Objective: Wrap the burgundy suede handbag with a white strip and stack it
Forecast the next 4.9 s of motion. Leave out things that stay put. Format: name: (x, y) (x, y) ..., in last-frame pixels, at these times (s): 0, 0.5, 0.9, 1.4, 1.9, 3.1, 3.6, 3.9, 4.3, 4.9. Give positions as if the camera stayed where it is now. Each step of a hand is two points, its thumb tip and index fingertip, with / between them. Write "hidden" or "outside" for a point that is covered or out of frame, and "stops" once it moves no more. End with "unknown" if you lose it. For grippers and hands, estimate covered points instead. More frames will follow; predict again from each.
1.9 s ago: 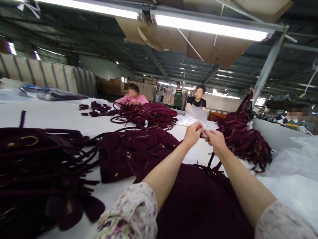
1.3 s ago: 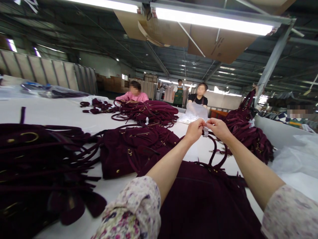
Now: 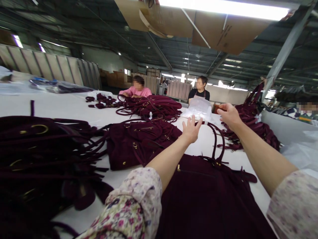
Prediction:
burgundy suede handbag: (209, 196) (209, 196) (210, 224) (204, 221) (205, 213) (208, 221) (207, 217) (207, 219) (208, 216) (205, 203)
left hand: (195, 133)/(201, 120) outside/(200, 211) outside outside outside outside outside outside outside outside/(202, 237)
right hand: (216, 110)/(217, 107) outside/(213, 223) outside outside outside outside outside outside outside outside/(223, 237)

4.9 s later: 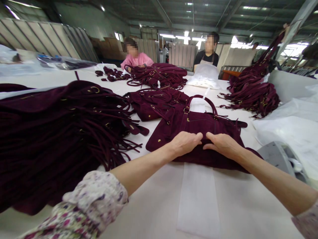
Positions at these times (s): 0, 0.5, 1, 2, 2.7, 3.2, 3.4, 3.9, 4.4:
burgundy suede handbag: (201, 138) (200, 134) (199, 133) (196, 132) (197, 132) (199, 133) (198, 132) (199, 133) (200, 136)
left hand: (201, 145)/(197, 142) (203, 149)/(197, 145) (206, 144)/(200, 141) (212, 147)/(210, 150) (207, 154)/(206, 155) (208, 156)/(206, 157) (205, 157)/(210, 155) (204, 161)/(218, 158) (205, 166)/(219, 162)
right hand: (203, 148)/(209, 143) (200, 146)/(205, 146) (219, 146)/(227, 145) (240, 162)/(238, 163) (253, 156)/(244, 150) (256, 173)/(242, 162) (259, 179)/(242, 163) (239, 120)/(238, 103) (218, 151)/(217, 139)

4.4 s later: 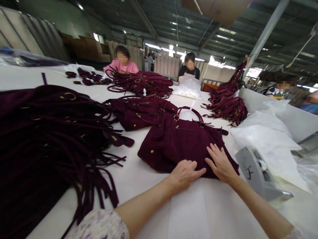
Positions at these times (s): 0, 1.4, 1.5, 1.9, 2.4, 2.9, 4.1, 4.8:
burgundy suede handbag: (189, 145) (195, 152) (195, 154) (197, 154) (196, 151) (196, 152) (195, 152) (192, 153)
left hand: (195, 174)/(207, 169) (146, 159)/(145, 151) (148, 154)/(148, 148) (145, 158)/(149, 137) (155, 156)/(158, 155) (150, 157)/(154, 153) (187, 164)/(176, 167) (188, 174)/(188, 172)
right hand: (206, 159)/(204, 147) (198, 167)/(192, 157) (199, 167)/(194, 157) (197, 169)/(191, 159) (200, 171)/(193, 162) (208, 173)/(192, 168) (199, 180)/(187, 174) (184, 155)/(180, 142)

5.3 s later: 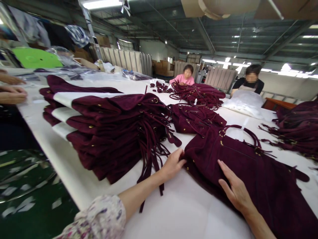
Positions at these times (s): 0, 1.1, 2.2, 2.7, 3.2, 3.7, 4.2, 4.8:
burgundy suede handbag: (241, 176) (242, 174) (238, 167) (230, 162) (216, 156) (215, 154) (228, 170) (235, 171)
wide white wrapping strip: (221, 221) (221, 221) (221, 221) (221, 221) (228, 155) (232, 126) (234, 150) (233, 172)
left hand: (184, 160)/(184, 159) (188, 166)/(191, 159) unknown
right hand: (220, 180)/(220, 162) (214, 183)/(207, 169) (211, 182)/(199, 174) (205, 186)/(197, 179) unknown

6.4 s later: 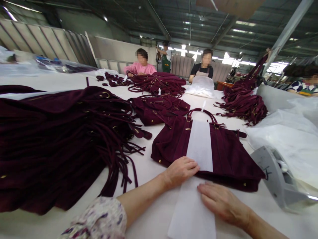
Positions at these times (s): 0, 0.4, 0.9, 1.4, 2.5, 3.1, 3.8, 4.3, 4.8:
burgundy suede handbag: (203, 151) (204, 152) (205, 154) (205, 156) (203, 154) (197, 147) (197, 146) (197, 152) (197, 154)
wide white wrapping strip: (200, 159) (200, 161) (201, 164) (203, 167) (201, 156) (203, 147) (202, 146) (200, 150) (201, 149)
piece of clear tape: hidden hidden hidden hidden hidden hidden (305, 170) (300, 223) (209, 147)
left hand: (196, 174)/(201, 170) (196, 174)/(201, 171) (194, 175)/(200, 172) (191, 183)/(190, 189) (188, 169)/(194, 153) (206, 161)/(205, 156) (206, 159)/(206, 153) (207, 165)/(206, 158) (209, 168)/(206, 161)
right hand: (206, 203)/(200, 201) (207, 197)/(196, 191) (209, 185)/(204, 184) (220, 195)/(212, 190) (206, 167)/(206, 160) (271, 146)/(264, 149) (307, 173)/(316, 181) (297, 216)/(312, 230) (210, 144)/(211, 147)

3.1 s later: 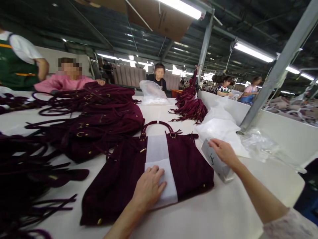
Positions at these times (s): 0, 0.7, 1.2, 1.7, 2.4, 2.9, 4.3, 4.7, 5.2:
burgundy suede handbag: (154, 169) (153, 169) (155, 175) (156, 177) (157, 177) (157, 176) (153, 171) (153, 170) (161, 178)
piece of clear tape: hidden (231, 153) (240, 196) (167, 163) (166, 161) (168, 159) hidden hidden hidden
piece of clear tape: hidden hidden hidden hidden hidden hidden (229, 156) (240, 196) (152, 167)
left hand: (165, 181)/(164, 176) (165, 179)/(165, 172) (167, 185)/(166, 177) (169, 188)/(166, 180) (168, 189)/(168, 183) (169, 189)/(169, 183) (166, 180)/(170, 173) (168, 182)/(170, 172) (170, 190)/(170, 177)
right hand: (210, 144)/(207, 147) (233, 155)/(238, 158) (237, 192)/(246, 197) (167, 160)/(169, 163) (165, 160)/(167, 162) (167, 154)/(171, 153) (228, 154)/(233, 156) (237, 191)/(247, 199) (150, 167)/(154, 165)

